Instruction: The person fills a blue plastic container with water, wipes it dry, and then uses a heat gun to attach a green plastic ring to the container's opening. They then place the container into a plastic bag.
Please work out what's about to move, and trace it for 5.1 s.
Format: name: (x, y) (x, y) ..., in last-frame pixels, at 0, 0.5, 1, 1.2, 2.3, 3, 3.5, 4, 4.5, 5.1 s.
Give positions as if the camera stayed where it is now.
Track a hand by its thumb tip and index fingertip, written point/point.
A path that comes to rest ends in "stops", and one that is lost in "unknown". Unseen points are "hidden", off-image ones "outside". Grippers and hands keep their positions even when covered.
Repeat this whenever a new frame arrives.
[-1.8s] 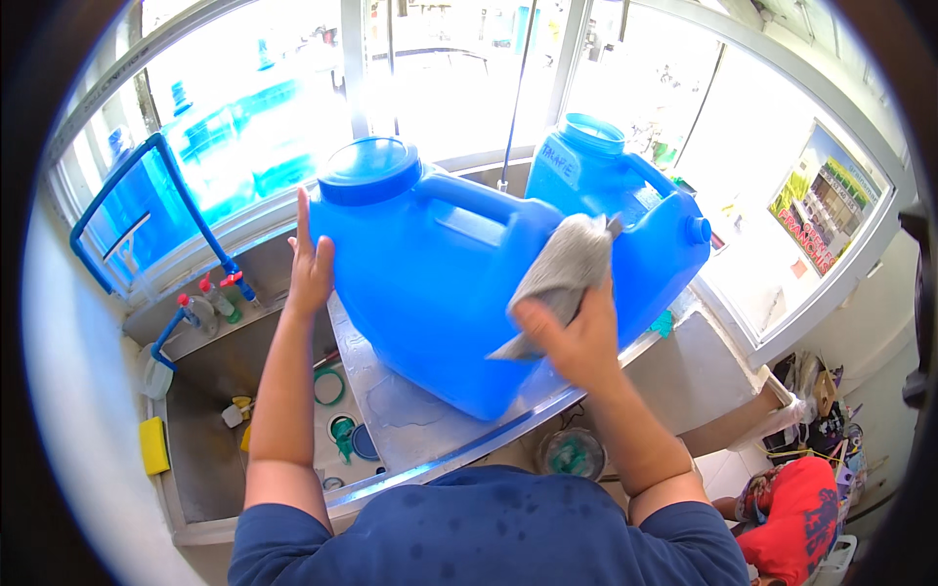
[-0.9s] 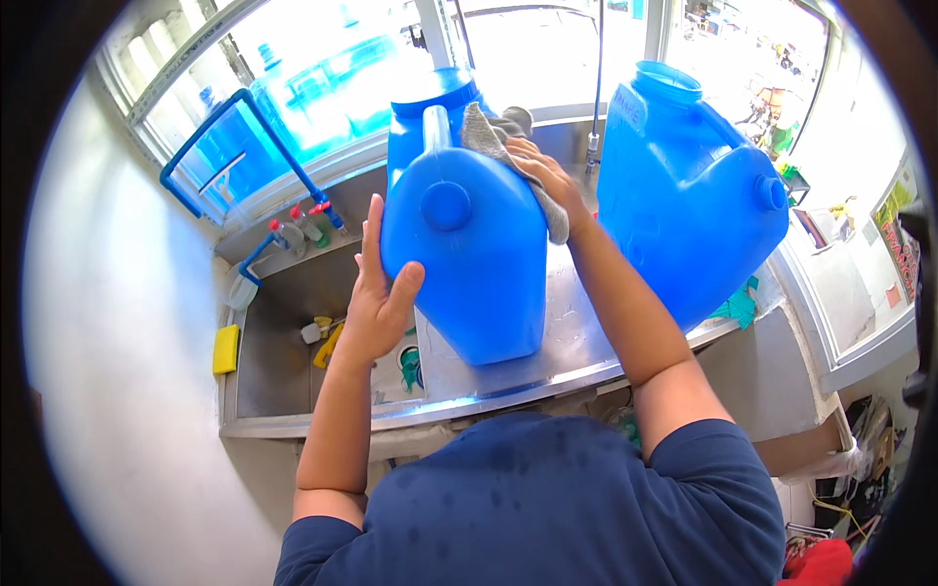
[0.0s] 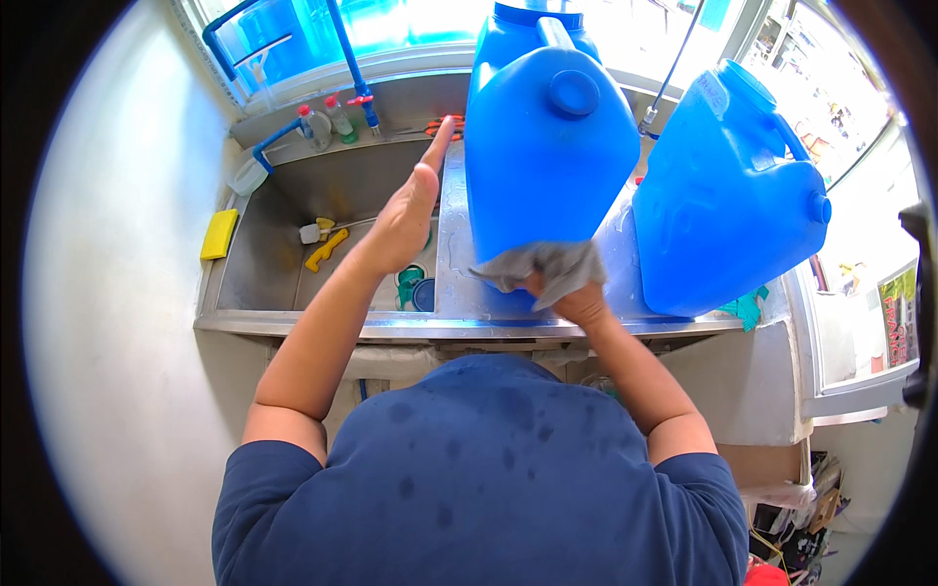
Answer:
blue plastic water container with caps: (545, 154) (550, 145) (550, 145) (550, 145) (554, 154) (544, 138) (519, 141) (525, 139) (512, 147) (565, 131)
gray wiping cloth: (542, 268) (505, 238) (482, 225) (499, 257) (570, 271) (593, 62) (577, 90) (571, 79) (570, 271) (672, 157)
left hand: (416, 164)/(448, 122) (472, 269)/(475, 255) (465, 232)/(469, 233) (483, 270)/(489, 269) (555, 324)/(572, 280) (569, 202)/(493, 83) (551, 202)/(471, 83) (546, 191)/(469, 76) (427, 100)/(429, 55) (460, 48)/(484, 61)
right hand: (517, 271)/(523, 242) (498, 271)/(484, 253) (487, 253)/(482, 242) (496, 279)/(487, 266) (528, 249)/(582, 226) (569, 46)/(556, 58) (569, 54)/(533, 53) (572, 82)/(559, 63) (545, 245)/(570, 220) (603, 143)/(651, 117)

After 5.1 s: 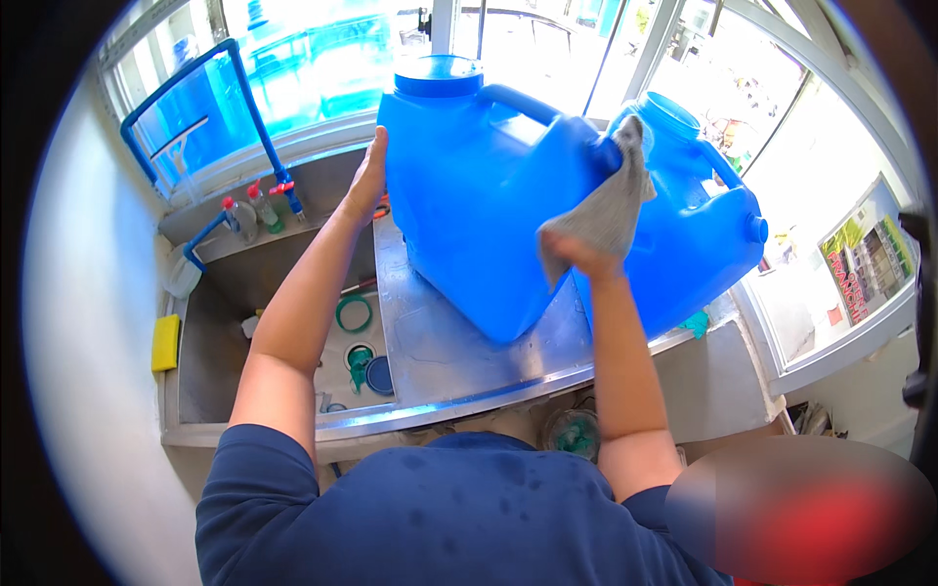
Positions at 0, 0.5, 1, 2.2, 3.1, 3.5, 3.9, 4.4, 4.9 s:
blue plastic water container with caps: (491, 198) (506, 183) (520, 173) (520, 174) (497, 178) stops
gray wiping cloth: (604, 212) (555, 256) (492, 281) (410, 142) (501, 67) (438, 70) (500, 343) (534, 437) (519, 468)
left hand: (377, 128)/(401, 133) (383, 135)/(402, 145) (383, 163)/(400, 161) (335, 226)/(378, 222) (280, 359)/(316, 348) (353, 347)/(377, 336) (472, 396)/(468, 355) (537, 449)/(528, 432) (481, 470)/(477, 468)
right hand: (535, 215)/(577, 171) (516, 237)/(573, 229) (554, 249)/(512, 221) (430, 173)/(425, 148) (442, 60)/(463, 63) (434, 96)/(466, 55) (553, 307)/(531, 306) (555, 431)/(541, 428) (553, 432)/(543, 435)

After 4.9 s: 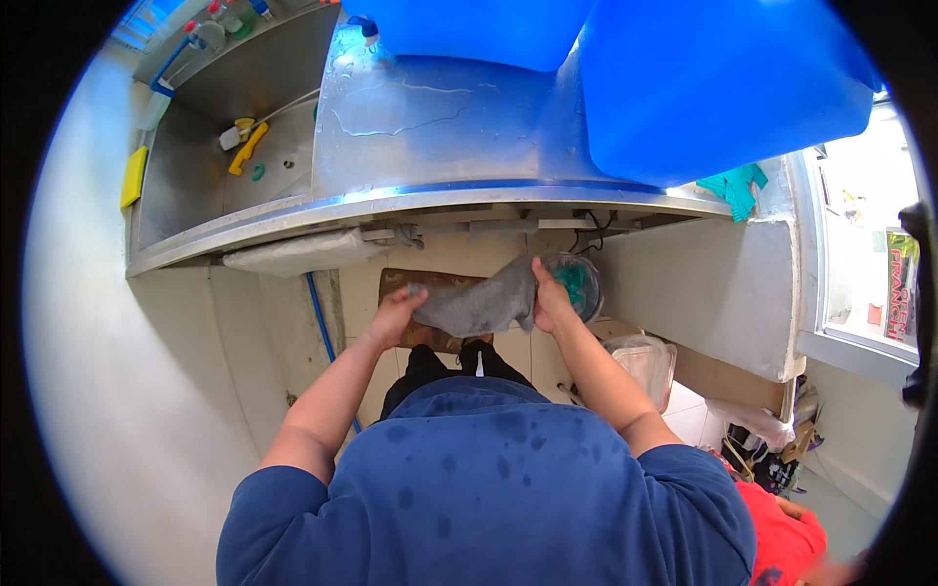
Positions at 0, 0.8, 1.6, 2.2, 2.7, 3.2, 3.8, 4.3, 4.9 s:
gray wiping cloth: (478, 303) (455, 249) (451, 241) (447, 231) hidden hidden hidden hidden hidden
green plastic seal ring: hidden hidden hidden hidden hidden (713, 170) (745, 199) (775, 230) (349, 79)
left hand: (428, 296)/(428, 292) (423, 229)/(419, 204) (412, 270)/(406, 248) (413, 291)/(410, 251) (531, 230)/(530, 193) (552, 242)/(551, 207) (549, 229)/(553, 197) (409, 187)/(416, 163) (351, 90)/(354, 88)
right hand: (527, 271)/(516, 271) (470, 253)/(478, 240) (423, 272)/(446, 249) (533, 274)/(544, 249) (726, 191)/(729, 187) (704, 172)/(712, 168) (699, 156)/(705, 150) (758, 227)/(756, 226) (357, 77)/(368, 79)

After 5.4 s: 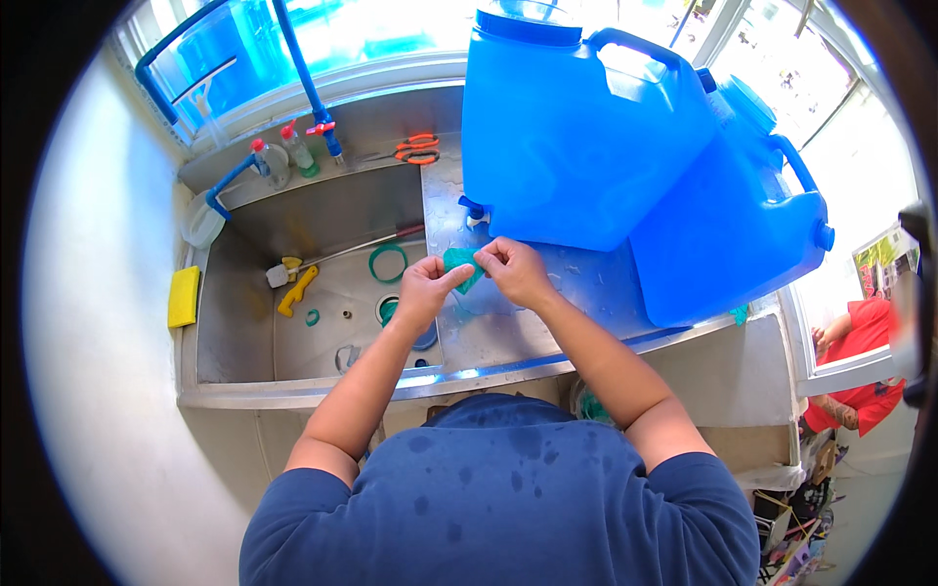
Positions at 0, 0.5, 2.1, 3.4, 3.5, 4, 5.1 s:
green plastic seal ring: (462, 267) (464, 259) (460, 207) (461, 214) stops
left hand: (465, 267)/(461, 269) (446, 254)/(447, 253) (463, 221)/(454, 188) (464, 233)/(465, 200) (465, 233)/(465, 199) (452, 224)/(458, 207) (468, 225)/(468, 194)
right hand: (478, 255)/(480, 262) (477, 271)/(474, 254) (615, 334)/(615, 316) (632, 335)/(632, 323) (632, 335)/(632, 323) (637, 334)/(636, 321) (590, 330)/(591, 314)

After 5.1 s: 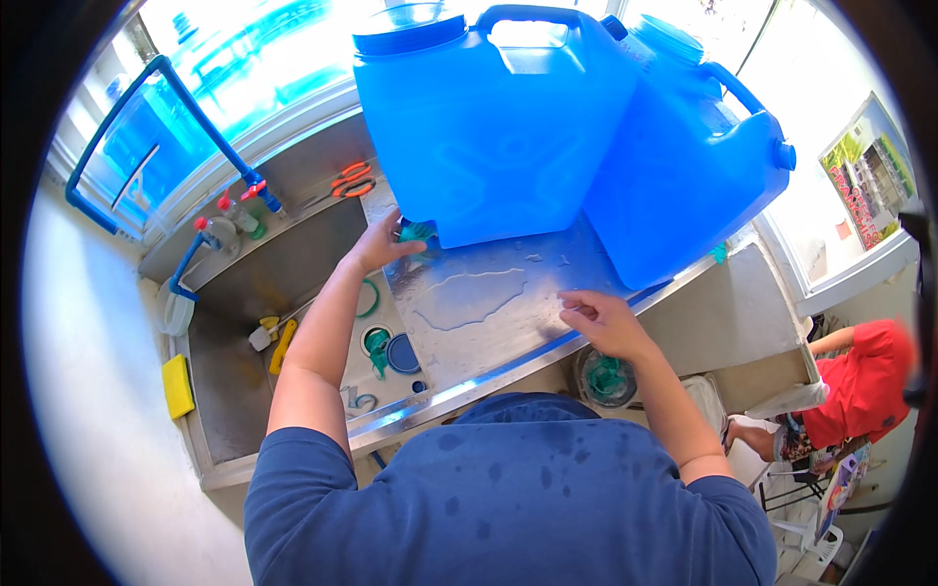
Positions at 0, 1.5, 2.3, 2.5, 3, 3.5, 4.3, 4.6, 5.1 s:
blue plastic water container with caps: (491, 132) (491, 132) (491, 132) (491, 132) (491, 132) (490, 130) (508, 147) stops
green plastic seal ring: hidden hidden (703, 258) (705, 260) (774, 226) outside (635, 47) (632, 46) (617, 50)
left hand: (420, 242)/(413, 211) (416, 231)/(412, 212) (379, 221)/(378, 214) (368, 221)/(362, 218) (395, 158)/(356, 136) (579, 14)/(525, 10) (590, 18)/(562, 27) (609, 37)/(594, 9) (624, 24)/(598, 39)
right hand: (565, 315)/(563, 297) (583, 335)/(580, 317) (704, 251)/(707, 263) (706, 253)/(709, 261) (773, 237)/(771, 238) (600, 1)/outside (633, 35)/(625, 35) (634, 42)/(625, 42) (627, 54)/(623, 40)

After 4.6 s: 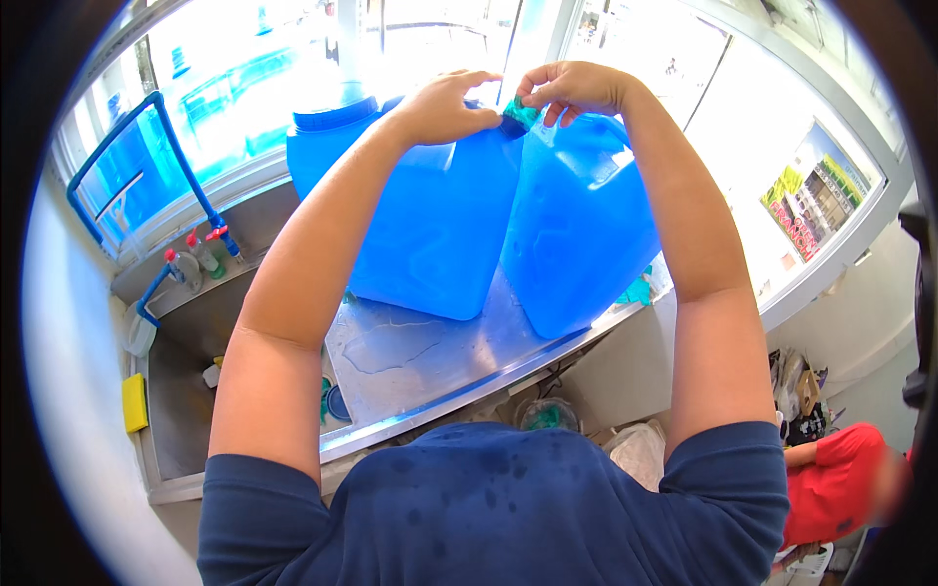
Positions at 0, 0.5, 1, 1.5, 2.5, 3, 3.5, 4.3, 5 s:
black heat gun: hidden hidden hidden hidden hidden hidden hidden (709, 358) (680, 99)
left hand: (501, 106)/(497, 80) (517, 92)/(502, 107) (502, 65)/(498, 82) (491, 125)/(488, 116) (495, 402)/(498, 344) (475, 423)/(464, 351) (484, 409)/(480, 348) (503, 142)/(472, 81) (514, 138)/(492, 106)
right hand: (524, 107)/(520, 108) (520, 119)/(522, 106) (514, 133)/(522, 90) (509, 140)/(521, 96) (564, 406)/(556, 403) (493, 362)/(498, 355) (527, 380)/(529, 358) (693, 415)/(693, 378) (706, 103)/(693, 139)

